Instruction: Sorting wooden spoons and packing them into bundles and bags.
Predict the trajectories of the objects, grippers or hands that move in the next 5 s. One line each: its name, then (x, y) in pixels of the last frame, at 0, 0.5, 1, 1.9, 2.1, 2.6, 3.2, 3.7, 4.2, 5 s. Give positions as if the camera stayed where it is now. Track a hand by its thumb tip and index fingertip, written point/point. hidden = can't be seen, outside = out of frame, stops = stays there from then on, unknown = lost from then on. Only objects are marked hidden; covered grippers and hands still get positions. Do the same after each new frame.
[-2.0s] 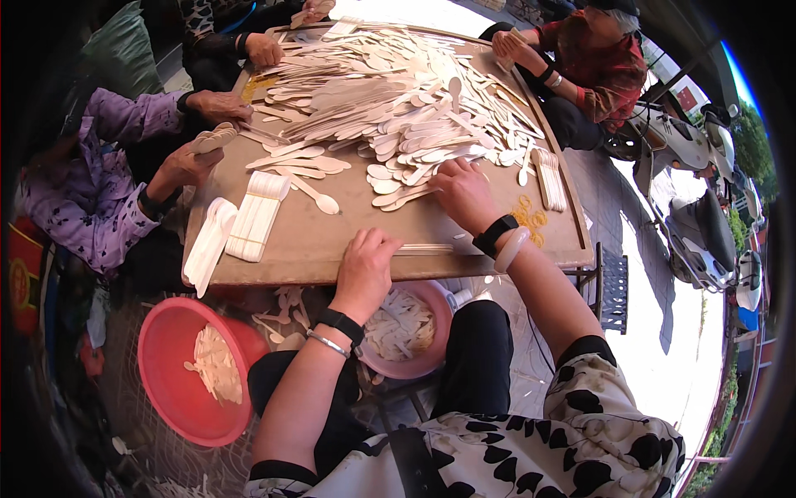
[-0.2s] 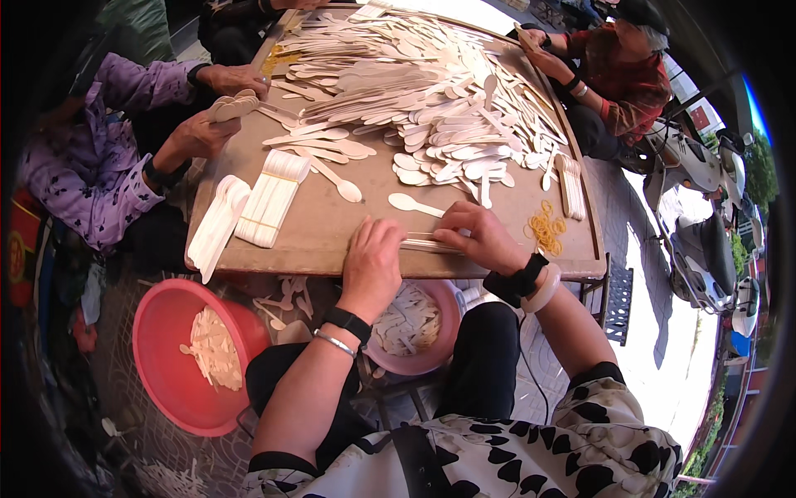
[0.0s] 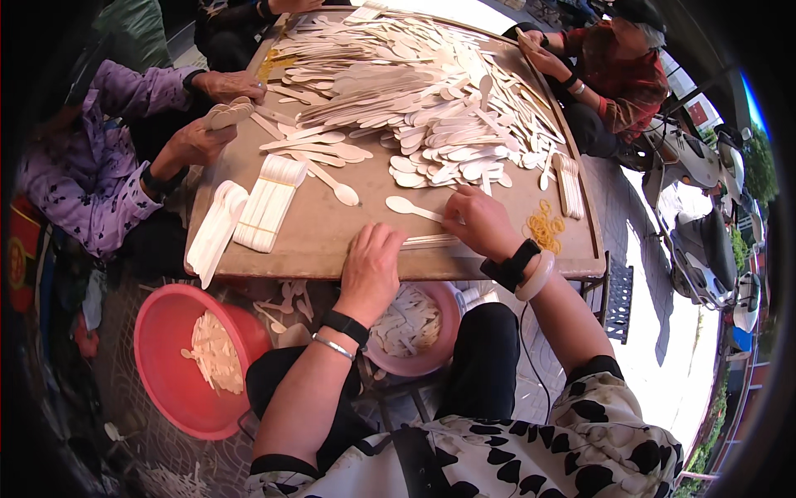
wooden spoon: hidden hidden hidden (486, 189) (486, 189) (485, 187) (516, 246) (497, 280) hidden hidden
wooden spoon: hidden hidden hidden hidden hidden hidden (474, 193) (474, 193) (472, 207) (428, 236)
right hand: (446, 217)/(451, 211) (442, 220)/(440, 213) (435, 175)/(434, 188) (478, 218)/(464, 222) (461, 218)/(451, 224) (487, 197)/(490, 203) (530, 244)/(530, 246) (536, 295)/(534, 293) (485, 198)/(474, 192) (437, 229)/(429, 223)

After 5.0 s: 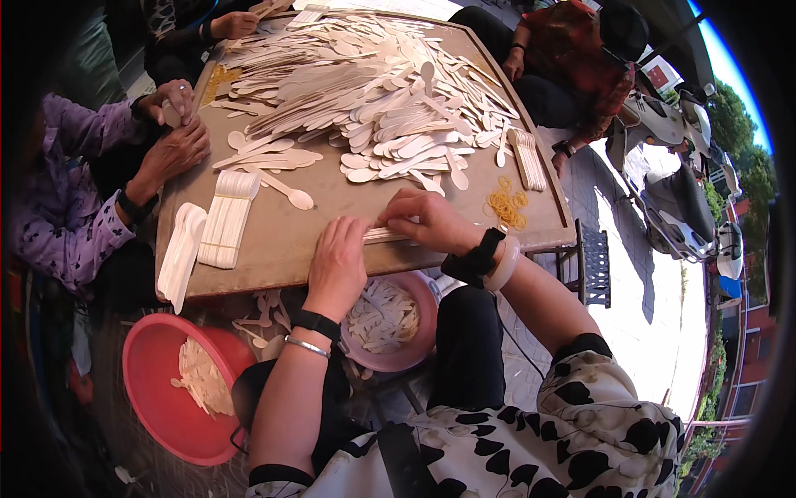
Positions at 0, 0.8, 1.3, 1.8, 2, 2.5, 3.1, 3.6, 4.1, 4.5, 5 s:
pink plastic basin: (386, 319) (386, 319) (386, 319) (386, 319) (386, 319) (386, 319) (413, 354) (627, 344) (542, 352) (505, 349) (511, 353)
stack of wooden spoons: (383, 234) (388, 231) (388, 231) (381, 230) (392, 227) (382, 231) (389, 225) (379, 209) (372, 216) (368, 220) (380, 233)
wooden spoon: (455, 169) (476, 181) (459, 193) (388, 225) hidden hidden hidden hidden hidden hidden hidden
left hand: (359, 246)/(372, 229) (358, 241)/(369, 227) (362, 234)/(371, 224) (359, 239)/(373, 222) (362, 236)/(379, 219) (354, 239)/(366, 223) (363, 227)/(374, 216) (356, 213)/(365, 203) (345, 218)/(352, 209) (339, 224)/(348, 212) (349, 245)/(362, 229)
right hand: (396, 219)/(388, 215) (478, 181)/(468, 171) (493, 179)/(486, 179) (408, 223)/(405, 217) (401, 331)/(401, 333) (402, 367)/(412, 362) (469, 385)/(465, 389) (618, 401)/(614, 401) (533, 379)/(528, 381) (494, 377)/(488, 379) (554, 321)/(552, 316)

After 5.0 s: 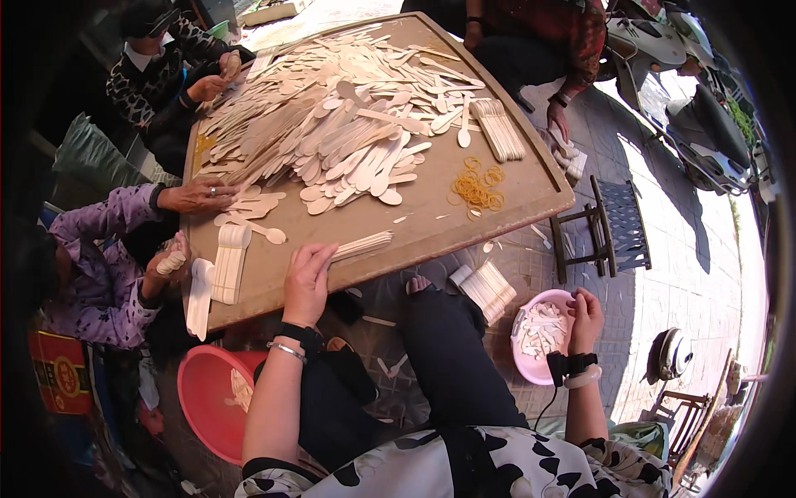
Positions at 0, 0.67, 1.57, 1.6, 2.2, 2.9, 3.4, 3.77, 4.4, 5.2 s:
wooden spoon: hidden hidden hidden hidden hidden hidden (343, 141) (330, 118) (340, 176) hidden
left hand: (328, 263)/(334, 247) (339, 257)/(342, 245) (339, 257)/(343, 244) (339, 259)/(344, 245) (337, 253)/(339, 241) (338, 254)/(341, 242) (339, 256)/(341, 245) (340, 253)/(342, 242) (341, 255)/(343, 241) (337, 258)/(346, 235)
right hand: (579, 297)/(577, 291) (398, 156)/(392, 153) (382, 157)/(370, 155) (372, 162)/(356, 159) (250, 453)/(248, 439) (371, 128)/(358, 121) (375, 133)/(373, 136) (342, 117)/(340, 115) (352, 181)/(356, 179) (400, 180)/(400, 172)

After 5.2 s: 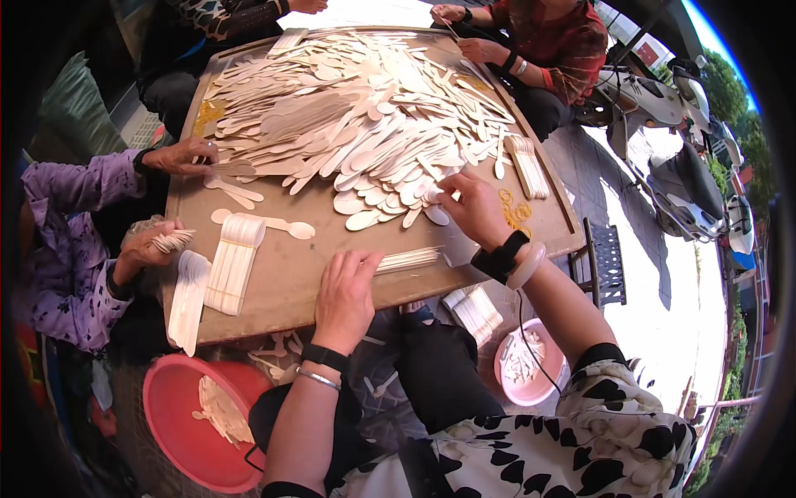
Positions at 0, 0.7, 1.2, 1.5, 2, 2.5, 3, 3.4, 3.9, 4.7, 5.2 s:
wooden spoon: (435, 195) (421, 224) (396, 249) hidden hidden hidden hidden hidden hidden hidden hidden
wooden spoon: hidden hidden hidden (401, 224) (394, 244) hidden hidden hidden hidden hidden hidden
wooden spoon: hidden hidden hidden hidden hidden hidden hidden (415, 134) (437, 218) hidden hidden
right hand: (435, 204)/(434, 195) (463, 202)/(460, 199) (422, 239)/(417, 237) (442, 218)/(438, 218) (431, 229)/(425, 232) (413, 263)/(410, 235) (407, 165)/(396, 155) (434, 128)/(434, 125) (451, 196)/(447, 200) (427, 195)/(420, 185) (407, 168)/(400, 165)

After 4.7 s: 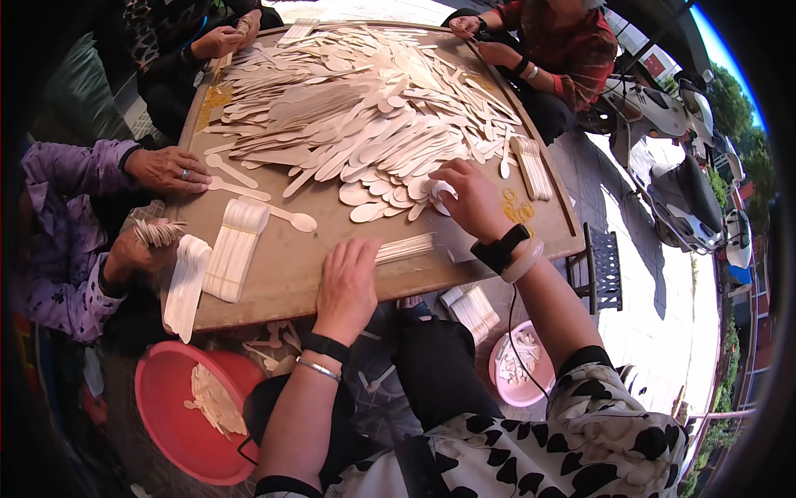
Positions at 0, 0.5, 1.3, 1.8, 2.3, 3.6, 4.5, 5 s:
wooden spoon: hidden (391, 166) (383, 241) hidden hidden hidden hidden hidden
wooden spoon: hidden hidden (404, 199) (390, 197) (393, 219) hidden hidden hidden
wooden spoon: hidden hidden hidden hidden hidden hidden (419, 184) (397, 204)
right hand: (435, 189)/(428, 180) (416, 161)/(409, 158) (391, 240)/(386, 232) (423, 199)/(426, 200) (433, 220)/(427, 218) (431, 172)/(428, 171) (436, 186)/(428, 180) (434, 204)/(424, 198)

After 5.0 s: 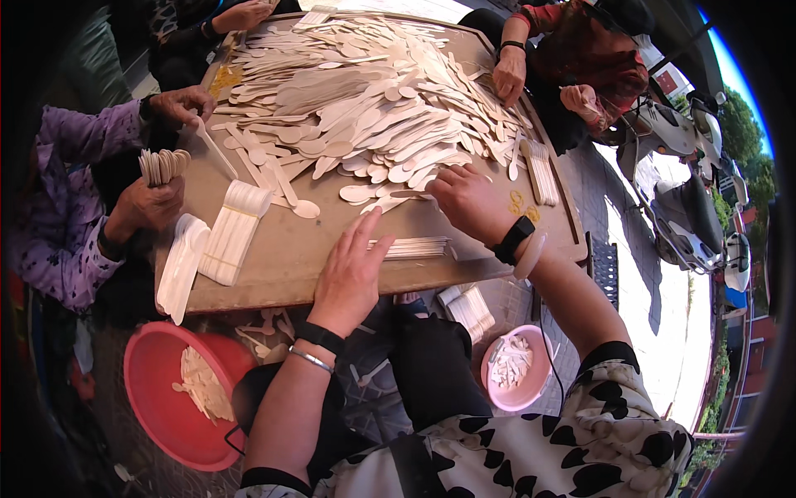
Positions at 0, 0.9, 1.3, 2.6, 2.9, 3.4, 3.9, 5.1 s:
wooden spoon: hidden (424, 174) (407, 179) hidden hidden hidden hidden hidden
wooden spoon: hidden hidden hidden (428, 176) (400, 219) hidden hidden hidden
wooden spoon: hidden hidden hidden hidden (457, 184) (451, 182) (391, 197) hidden
right hand: (441, 200)/(432, 192) (442, 168)/(439, 169) (434, 200)/(428, 195) (441, 169)/(437, 168) (428, 217)/(423, 213) (464, 181)/(461, 179) (412, 198)/(411, 193) (471, 187)/(465, 182)

